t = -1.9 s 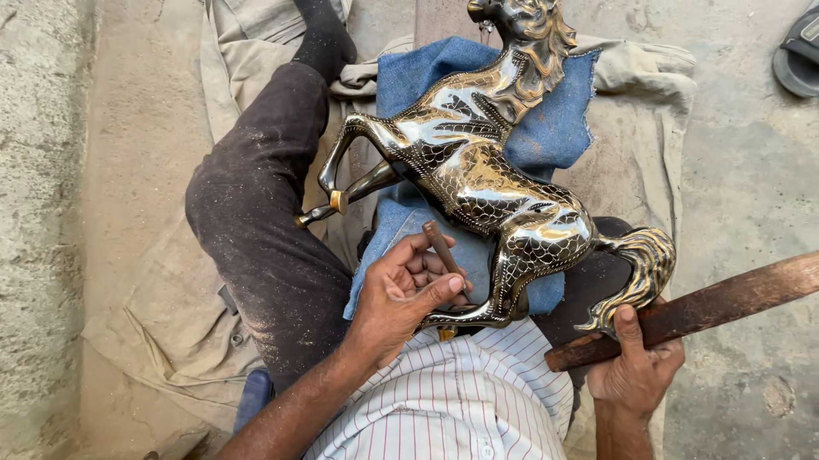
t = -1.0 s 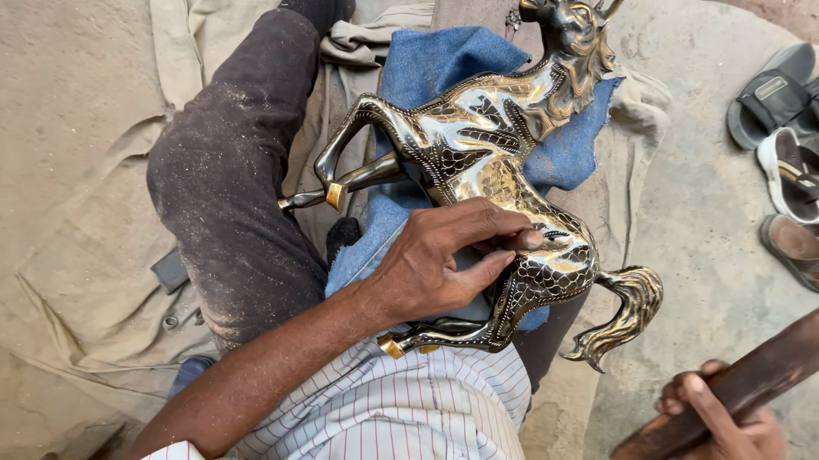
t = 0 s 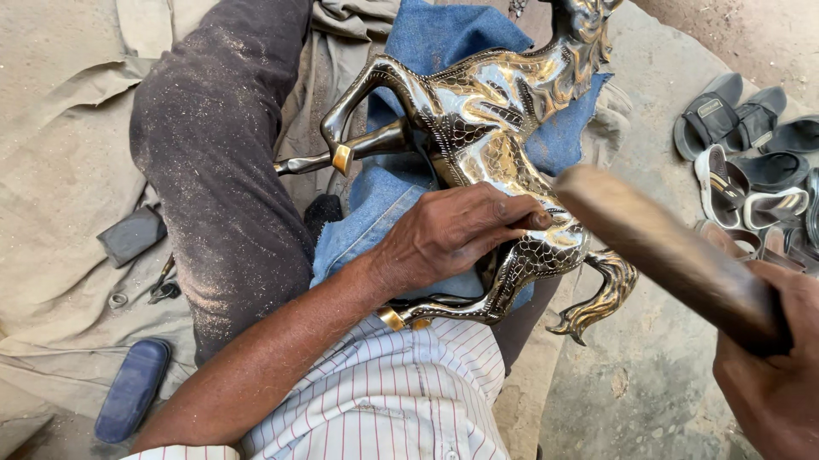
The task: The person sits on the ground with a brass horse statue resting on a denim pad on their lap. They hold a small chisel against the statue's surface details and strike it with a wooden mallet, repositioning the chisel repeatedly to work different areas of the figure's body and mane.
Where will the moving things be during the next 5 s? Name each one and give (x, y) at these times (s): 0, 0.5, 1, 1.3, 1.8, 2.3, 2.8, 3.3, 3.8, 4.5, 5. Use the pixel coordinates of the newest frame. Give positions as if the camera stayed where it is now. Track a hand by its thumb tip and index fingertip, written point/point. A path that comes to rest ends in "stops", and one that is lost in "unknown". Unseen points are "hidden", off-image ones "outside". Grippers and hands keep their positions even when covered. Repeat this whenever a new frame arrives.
small metal chisel: (527, 221) (539, 220) (541, 210) (539, 207) (539, 199) (543, 206) (547, 198) (546, 192) (550, 196) (561, 195) (561, 199)
wooden mallet stick: (672, 259) (706, 261) (708, 248) (764, 226) outside outside (755, 208) (773, 212) (733, 220) (758, 203) outside
left hand: (519, 242)/(537, 203) (527, 239)/(546, 201) (531, 237)/(554, 197) (528, 233)/(543, 186) (532, 228)/(552, 176) (534, 230)/(553, 178) (539, 228)/(559, 173) (540, 228)/(558, 172) (543, 228)/(561, 171) (549, 227)/(574, 164) (547, 231)/(572, 168)
right hand: (731, 309)/(749, 279) (725, 309)/(743, 285) (743, 314)/(763, 295) (760, 312)/(787, 281) (773, 292)/(783, 292) (790, 268)/(808, 265) (798, 273)/(812, 269) (809, 276)/outside (810, 272)/(817, 269) (812, 276)/(815, 273) (812, 279)/(810, 276)

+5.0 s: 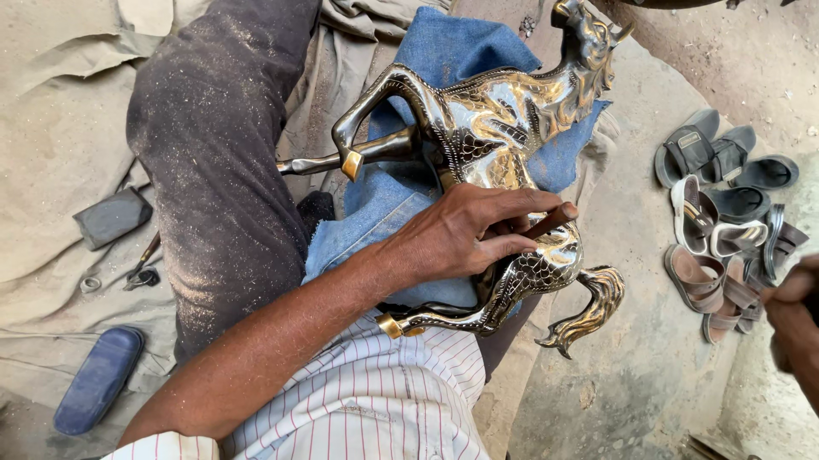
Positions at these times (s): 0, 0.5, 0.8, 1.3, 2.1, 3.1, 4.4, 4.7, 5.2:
small metal chisel: (548, 224) (549, 216) (550, 229) (549, 221) (548, 224) (555, 236) (468, 334) (458, 326) (449, 317)
wooden mallet stick: (806, 313) (757, 216) (800, 311) (789, 218) (795, 264) (786, 297) (587, 413) (581, 389) (561, 369)
left hand: (533, 251)/(560, 196) (536, 252)/(562, 191) (532, 257)/(562, 203) (534, 253)/(557, 196) (533, 257)/(559, 201) (535, 269)/(569, 210) (467, 363)/(480, 323) (459, 355)/(468, 315) (451, 342)/(458, 301)
right hand: (759, 307)/(758, 304) (754, 308)/(754, 305) (752, 310)/(752, 311) (738, 321)/(742, 307) (731, 315)/(740, 294) (735, 322)/(746, 316) (558, 379)/(590, 395) (550, 362)/(579, 368) (534, 347)/(558, 351)

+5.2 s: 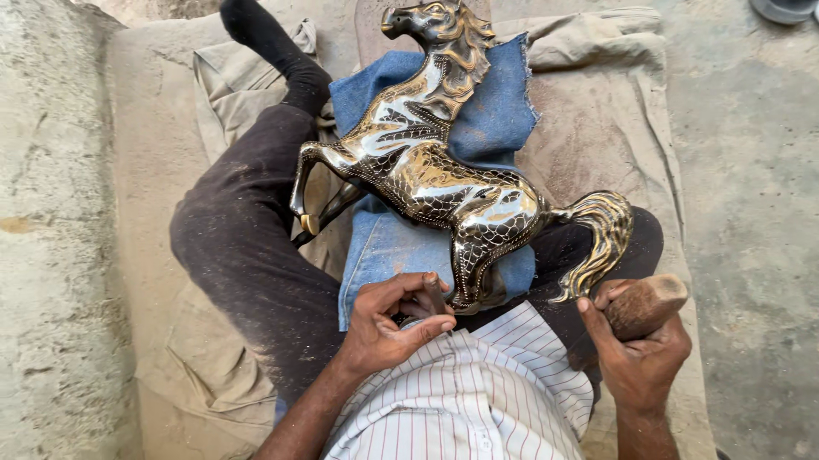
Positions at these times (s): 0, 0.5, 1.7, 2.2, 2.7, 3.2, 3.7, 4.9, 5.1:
small metal chisel: (438, 300) (427, 293) (473, 219) (491, 218) (508, 225) (507, 217) (499, 213) (488, 220) (493, 217)
wooden mallet stick: (627, 317) (654, 319) (711, 315) outside (700, 216) (679, 220) (749, 139) (637, 212) (684, 163)
left hand: (449, 322)/(443, 282) (437, 311)/(434, 278) (486, 249)/(486, 190) (502, 247)/(496, 196) (509, 246)/(509, 204) (505, 242)/(505, 197) (501, 245)/(498, 193) (496, 243)/(486, 201) (492, 249)/(487, 199)
right hand: (584, 302)/(613, 297) (597, 301)/(622, 306) (611, 354)/(634, 327) (723, 325)/(749, 293) (766, 289)/(774, 254) (778, 267)/(782, 237) (772, 245)/(755, 212) (756, 253)/(745, 196) (725, 245)/(719, 193)

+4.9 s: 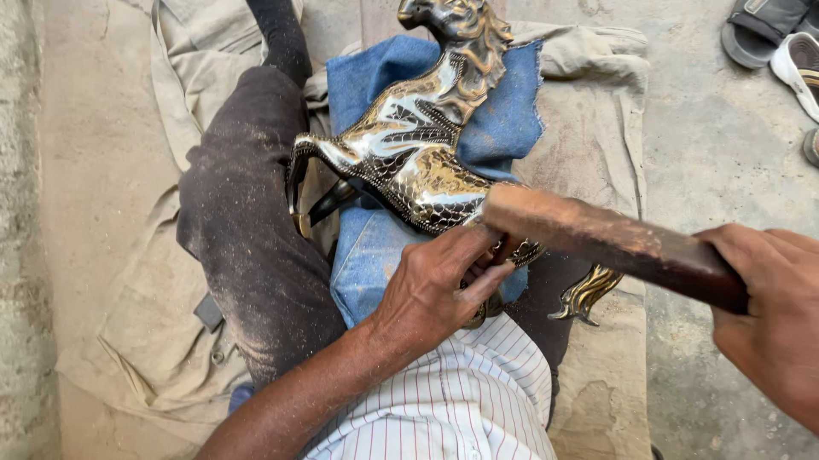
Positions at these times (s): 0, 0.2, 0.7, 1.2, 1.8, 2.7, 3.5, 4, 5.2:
small metal chisel: (505, 249) (511, 248) (503, 258) (500, 258) (490, 261) (485, 274) (475, 282) (469, 288) (473, 288)
wooden mallet stick: (617, 245) (665, 214) (611, 251) (610, 236) (610, 223) (580, 241) (526, 283) (586, 225) (638, 282)
left hand: (510, 271)/(505, 233) (507, 276)/(508, 232) (505, 280)/(503, 245) (501, 283)/(502, 239) (498, 284)/(490, 245) (489, 294)/(480, 271) (484, 306)/(481, 283) (481, 305)/(475, 277) (489, 304)/(477, 271)
right hand: (707, 291)/(705, 244) (689, 285)/(690, 242) (697, 285)/(691, 240) (680, 278)/(679, 237) (668, 275)/(672, 250) (662, 309)/(655, 246) (648, 316)/(640, 256) (657, 291)/(661, 249) (773, 344)/(733, 277)

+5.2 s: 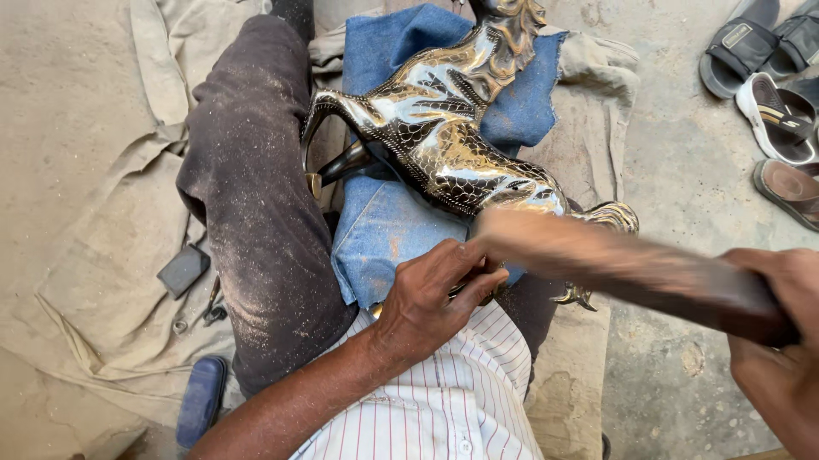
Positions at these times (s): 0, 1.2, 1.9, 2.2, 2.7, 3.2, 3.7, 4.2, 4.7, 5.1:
small metal chisel: (486, 266) (499, 266) (469, 254) (485, 237) (476, 186) (520, 184) (516, 180) (547, 201) (550, 212) (555, 216)
wooden mallet stick: (633, 275) (808, 282) (724, 234) (700, 240) (730, 211) (785, 275) (813, 248) outside outside (773, 265)
left hand: (500, 283)/(494, 248) (505, 285)/(504, 252) (487, 273)/(480, 236) (493, 264)/(490, 214) (486, 213)/(488, 167) (505, 212)/(537, 163) (508, 218)/(535, 153) (525, 235)/(571, 179) (528, 242)/(585, 190) (530, 245)/(588, 194)
right hand: (751, 336)/(724, 274) (750, 301)/(756, 275) (734, 295)/(756, 279) (703, 297)/(735, 278) (715, 276)/(750, 259) (725, 271)/(763, 251) (718, 272)/(755, 251) (784, 287)/(818, 268) (809, 316)/outside (797, 310)/(816, 298)

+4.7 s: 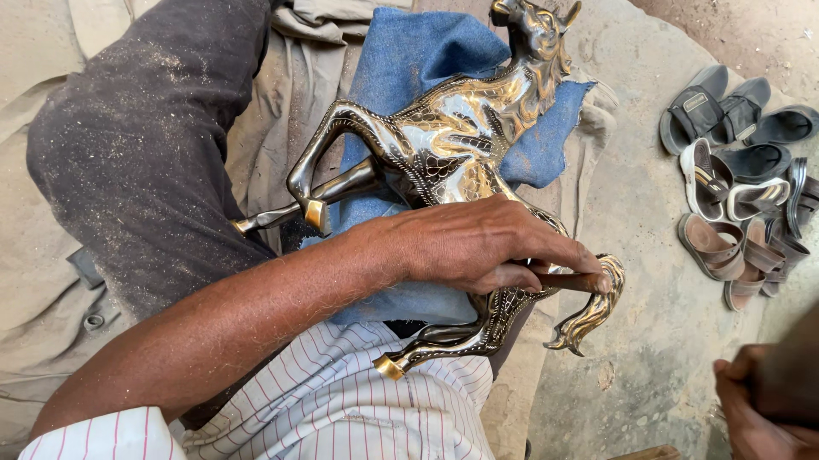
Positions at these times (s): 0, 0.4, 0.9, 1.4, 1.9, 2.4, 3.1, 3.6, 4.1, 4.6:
small metal chisel: (567, 281) (568, 283) (564, 277) (557, 273) (552, 261) (544, 253) (534, 248) (532, 249) (534, 243) (529, 243)
wooden mallet stick: (793, 371) (709, 328) (795, 388) (707, 318) outside (700, 294) outside (774, 271) (690, 269) (741, 262)
left hand: (538, 304)/(608, 270) (536, 304)/(606, 272) (533, 297)/(590, 268) (532, 294)/(588, 262) (527, 281)/(584, 243) (526, 280)/(570, 236) (520, 274)/(555, 235) (516, 270)/(552, 231) stops
right hand: (718, 367)/(744, 360) (719, 369)/(738, 364) (727, 372)/(744, 373) (735, 359)/(757, 355) (754, 350)/(780, 365) (771, 351)/(780, 341) (776, 335)/(786, 318) (778, 334)/(786, 320) (785, 332)/(789, 317) (777, 327)/(784, 321)

